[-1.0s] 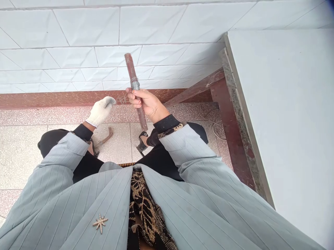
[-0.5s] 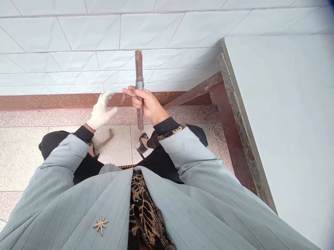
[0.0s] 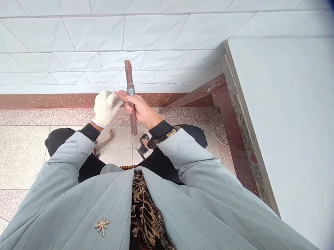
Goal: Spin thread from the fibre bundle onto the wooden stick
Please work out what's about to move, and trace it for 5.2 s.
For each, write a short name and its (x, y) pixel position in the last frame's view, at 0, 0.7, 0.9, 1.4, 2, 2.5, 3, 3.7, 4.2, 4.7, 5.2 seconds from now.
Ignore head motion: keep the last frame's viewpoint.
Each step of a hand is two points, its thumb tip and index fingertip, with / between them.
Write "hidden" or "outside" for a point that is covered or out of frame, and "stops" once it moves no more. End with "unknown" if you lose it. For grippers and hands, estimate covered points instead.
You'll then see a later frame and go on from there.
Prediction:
wooden stick with grey coil: (131, 95) (142, 92) (139, 96) (151, 94) (149, 91) (133, 91) (129, 93) (129, 92) (127, 96) (128, 96) (130, 98)
thin wiry thread: (121, 102) (122, 100) (119, 99) (108, 100) (104, 96) (124, 101) (122, 102) (122, 101) (120, 102) (118, 101) (120, 106)
left hand: (119, 99)/(115, 99) (110, 93)/(108, 97) (104, 92)/(101, 96) (60, 93)/(57, 92) (61, 95)/(64, 93) (118, 105)/(118, 104) (119, 103)/(121, 102) (121, 105)/(123, 105) (119, 106)/(121, 107) (113, 103)/(115, 98) (114, 104)/(118, 106)
right hand: (122, 94)/(118, 93) (133, 90)/(135, 89) (132, 98)/(134, 96) (148, 97)/(148, 96) (141, 95)/(144, 93) (127, 95)/(130, 93) (122, 100)/(123, 95) (120, 99)/(122, 94) (121, 103)/(121, 99) (120, 103)/(122, 98) (124, 106)/(123, 101)

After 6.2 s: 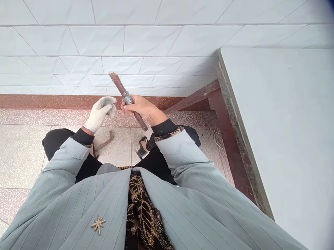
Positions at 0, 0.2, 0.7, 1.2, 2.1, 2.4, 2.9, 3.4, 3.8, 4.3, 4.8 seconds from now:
wooden stick with grey coil: (129, 101) (130, 101) (130, 102) (128, 106) (127, 103) (124, 109) (138, 101) (166, 86) (143, 87) (132, 92) (143, 84)
thin wiry thread: (119, 107) (117, 108) (121, 105) (121, 107) (119, 110) (119, 109) (119, 107) (124, 106) (114, 103) (120, 98) (126, 98)
left hand: (114, 104)/(115, 101) (114, 108)/(110, 95) (117, 108)/(117, 103) (116, 109)/(120, 105) (118, 108)/(117, 114) (116, 107)/(114, 111) (100, 99)/(101, 105) (83, 105)/(84, 107) (94, 111)/(93, 107) (121, 97)/(122, 101) (111, 107)/(114, 109)
right hand: (121, 109)/(123, 105) (122, 109)/(124, 104) (120, 106)/(124, 103) (120, 110)/(121, 106) (121, 109)/(123, 106) (123, 111)/(121, 110) (134, 108)/(134, 105) (159, 91)/(160, 87) (137, 92)/(138, 89) (124, 99)/(127, 93) (135, 83)/(135, 87)

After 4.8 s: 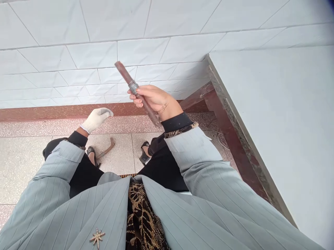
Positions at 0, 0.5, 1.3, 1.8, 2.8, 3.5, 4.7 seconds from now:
wooden stick with grey coil: (136, 92) (136, 91) (124, 113) (125, 111) (122, 110) (123, 109) (137, 104)
thin wiry thread: (122, 106) (127, 108) (117, 114) (116, 115) hidden hidden (125, 117)
left hand: (109, 115)/(112, 116) (120, 119)/(122, 119) (113, 115)/(115, 112) (112, 114)/(114, 111) (118, 112)/(111, 115) (117, 112)/(115, 114) (117, 127)/(116, 130)
right hand: (128, 91)/(130, 95) (126, 93)/(128, 92) (116, 117)/(118, 116) (117, 113)/(118, 114) (117, 111)/(119, 111) (117, 112)/(120, 111) (132, 85)/(125, 97)

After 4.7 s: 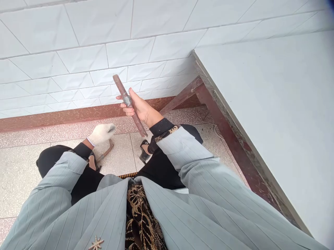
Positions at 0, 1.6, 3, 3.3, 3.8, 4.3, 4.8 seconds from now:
wooden stick with grey coil: (129, 105) (123, 124) (119, 106) (119, 105) (116, 106) (118, 105) (121, 109)
thin wiry thread: (120, 118) hidden (118, 118) (117, 116) (114, 115) (114, 115) (117, 118)
left hand: (112, 129)/(111, 132) (112, 126)/(112, 127) (119, 127)/(121, 128) (116, 120)/(118, 119) (112, 118)/(113, 121) (113, 116)/(112, 118) (115, 124)/(116, 125)
right hand: (123, 87)/(117, 99) (128, 128)/(122, 126) (115, 113)/(116, 106) (114, 111)/(114, 106) (114, 111)/(110, 106) (114, 110)/(114, 107) (121, 113)/(120, 113)

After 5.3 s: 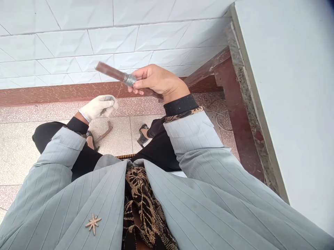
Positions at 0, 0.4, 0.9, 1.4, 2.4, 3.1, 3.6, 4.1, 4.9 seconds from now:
wooden stick with grey coil: (131, 81) (139, 103) (120, 85) (118, 85) (135, 67) (122, 71) (121, 83) (122, 83) (118, 90)
thin wiry thread: (120, 91) (123, 105) (113, 89) (112, 91) (116, 90) (115, 84) (112, 88) (114, 91) hidden
left hand: (116, 104)/(116, 107) (119, 104)/(118, 108) (117, 95)/(115, 101) (119, 96)/(115, 95) (105, 101)/(104, 101) (113, 91)/(115, 89) (107, 95)/(108, 98) (110, 98)/(112, 96) (106, 93)/(106, 95)
right hand: (129, 90)/(128, 91) (140, 106)/(137, 106) (124, 89)/(115, 94) (119, 86)/(115, 92) (135, 63)/(129, 71) (119, 67)/(115, 72) (111, 90)/(115, 84) (112, 87)/(117, 87) (111, 93)/(115, 93)

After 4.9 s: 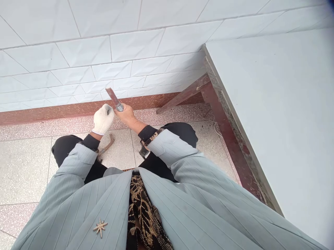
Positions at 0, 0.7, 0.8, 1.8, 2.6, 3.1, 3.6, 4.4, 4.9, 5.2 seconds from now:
wooden stick with grey coil: (120, 108) (123, 105) (123, 104) (120, 111) (130, 99) (137, 125) (127, 113) (131, 101) (134, 98) (126, 105)
thin wiry thread: hidden hidden hidden hidden (121, 104) (128, 124) (127, 118) (124, 108) (122, 104) (119, 108)
right hand: (114, 110)/(117, 110) (115, 106)/(120, 105) (115, 105)/(121, 105) (117, 110)/(117, 110) (126, 95)/(125, 97) (137, 130)/(134, 132) (126, 118)/(121, 115) (126, 95)/(129, 101) (130, 91)/(129, 98) (122, 100)/(123, 104)

